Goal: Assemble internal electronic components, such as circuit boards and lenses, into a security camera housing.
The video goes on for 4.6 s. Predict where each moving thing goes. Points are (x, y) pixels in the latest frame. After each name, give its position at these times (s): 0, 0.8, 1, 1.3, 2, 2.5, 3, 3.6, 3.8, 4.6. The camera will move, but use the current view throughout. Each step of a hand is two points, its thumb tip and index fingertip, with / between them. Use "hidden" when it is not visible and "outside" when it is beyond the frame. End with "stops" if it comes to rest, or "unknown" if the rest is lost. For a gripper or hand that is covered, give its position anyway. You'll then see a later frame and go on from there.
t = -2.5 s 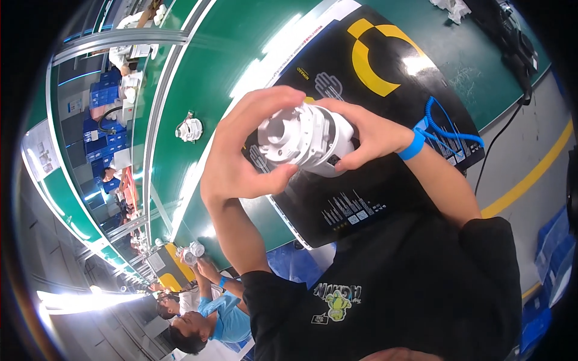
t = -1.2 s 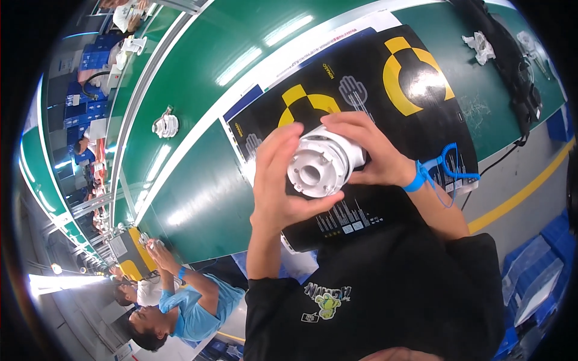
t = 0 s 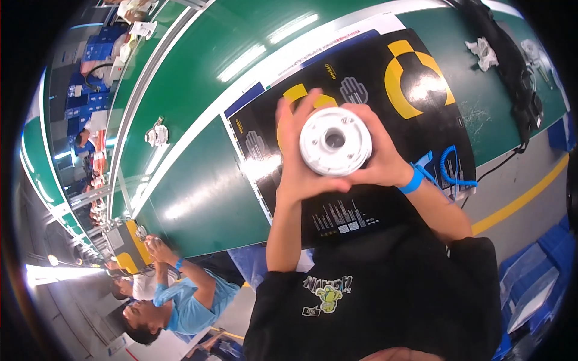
white cylindrical camera housing assembly: (335, 142) (285, 153) (290, 143) (295, 124) (247, 31) (234, 39) (238, 37) (182, 94) stops
left hand: (355, 189)/(323, 107) (376, 156)/(343, 107) (370, 146)/(332, 94) (347, 135)/(290, 104) (262, 26)/(238, 11) (254, 41)/(218, 22) (260, 48)/(232, 34) (283, 236)/(276, 240) (308, 209)/(294, 209) (284, 244)/(275, 246)
right hand: (342, 176)/(341, 111) (357, 193)/(325, 102) (354, 189)/(315, 82) (337, 143)/(305, 81) (329, 100)/(330, 67) (336, 95)/(335, 65) (335, 86)/(329, 61) (362, 72)/(339, 49) (408, 117)/(387, 72) outside

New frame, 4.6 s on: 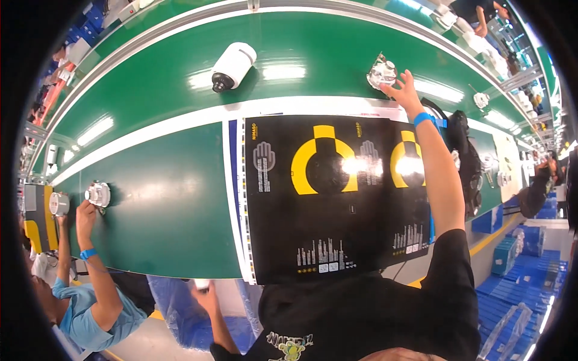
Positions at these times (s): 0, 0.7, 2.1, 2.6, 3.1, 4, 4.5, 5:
white slotted camera housing shell: (201, 283) (214, 191) (299, 132) (307, 141) (332, 172) (283, 132) (305, 141) (311, 155)
white round motor module: (383, 74) (397, 130) (391, 191) (391, 191) (391, 191) (379, 191) (382, 190) (379, 202)
narrow green circuit board: hidden hidden (426, 161) (410, 205) (396, 178) (377, 143) (399, 134) (394, 202)
narrow green circuit board: hidden hidden (395, 177) (395, 177) (373, 162) (345, 146) (355, 140) (385, 156)
left hand: (209, 283)/(198, 282) (247, 218)/(192, 189) (312, 161)/(277, 122) (314, 167)/(287, 126) (326, 188)/(319, 146) (306, 158)/(264, 127) (313, 166)/(277, 130) (311, 159)/(286, 129)
right hand: (378, 84)/(405, 71) (375, 148)/(410, 96) (423, 143)/(423, 146) (435, 193)/(427, 193) (419, 184)/(410, 166) (392, 144)/(391, 134) (395, 129)/(392, 122) (414, 161)/(410, 155)

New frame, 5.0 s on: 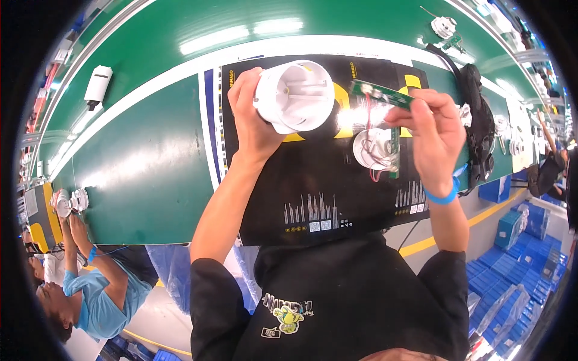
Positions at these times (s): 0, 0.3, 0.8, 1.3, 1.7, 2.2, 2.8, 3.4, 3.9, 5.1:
white slotted camera housing shell: (294, 97) (302, 103) (309, 103) (306, 104) (314, 109) (316, 116) (323, 119) (307, 110) (301, 114) (295, 99)
narrow green circuit board: (395, 152) (373, 178) (368, 177) (359, 179) (363, 177) (363, 155) (364, 154) (353, 131) (371, 130) hidden
narrow green circuit board: (383, 95) (360, 103) (362, 109) (358, 109) (353, 109) (338, 111) (343, 117) (322, 108) (313, 109) hidden
left hand: (297, 103)/(261, 69) (302, 102)/(265, 79) (303, 103)/(272, 81) (301, 101)/(272, 82) (305, 102)/(282, 87) (310, 110)/(286, 88) (316, 124)/(297, 88) (318, 124)/(289, 84) (312, 122)/(282, 87) (302, 118)/(282, 82)
right hand: (420, 103)/(415, 95) (386, 111)/(388, 108) (383, 125)/(374, 113) (382, 126)/(376, 113) (368, 118)/(365, 110) (338, 122)/(338, 105) (339, 119)/(340, 118) (364, 134)/(355, 110) (380, 147)/(387, 123) (338, 150)/(335, 130)

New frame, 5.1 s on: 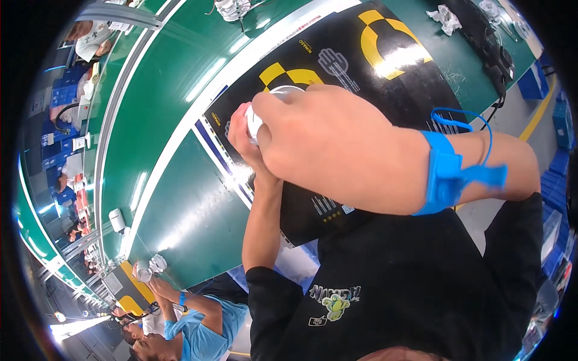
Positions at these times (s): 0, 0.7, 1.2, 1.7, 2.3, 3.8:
white slotted camera housing shell: (266, 110) (286, 121) (283, 125) (281, 124) (282, 124) (278, 119)
white round motor module: hidden (334, 114) (323, 120) (323, 139) (325, 143) (329, 145)
narrow green circuit board: hidden (292, 138) (285, 137) (282, 137) (280, 134) (255, 131)
right hand: (304, 144)/(289, 131) (306, 157)/(277, 85) (290, 151)/(272, 96) (294, 140)/(272, 96) (288, 131)/(273, 96) (350, 183)/(328, 114)

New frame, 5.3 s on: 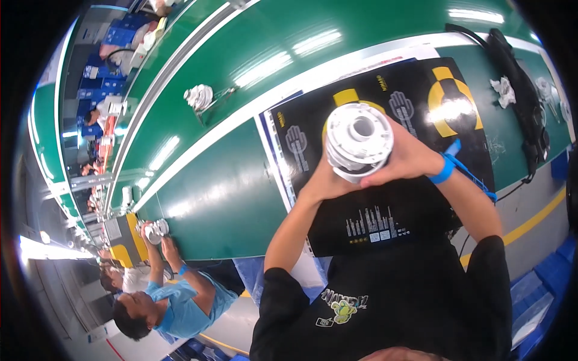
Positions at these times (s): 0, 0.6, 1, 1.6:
white slotted camera housing shell: (358, 162) (360, 133) stops
left hand: (369, 189)/(344, 125) (363, 163)/(371, 109) (365, 141)/(349, 93) (368, 130)/(355, 90)
right hand: (367, 189)/(349, 112) (344, 158)/(366, 102) (342, 154)/(367, 101) (344, 150)/(365, 99)

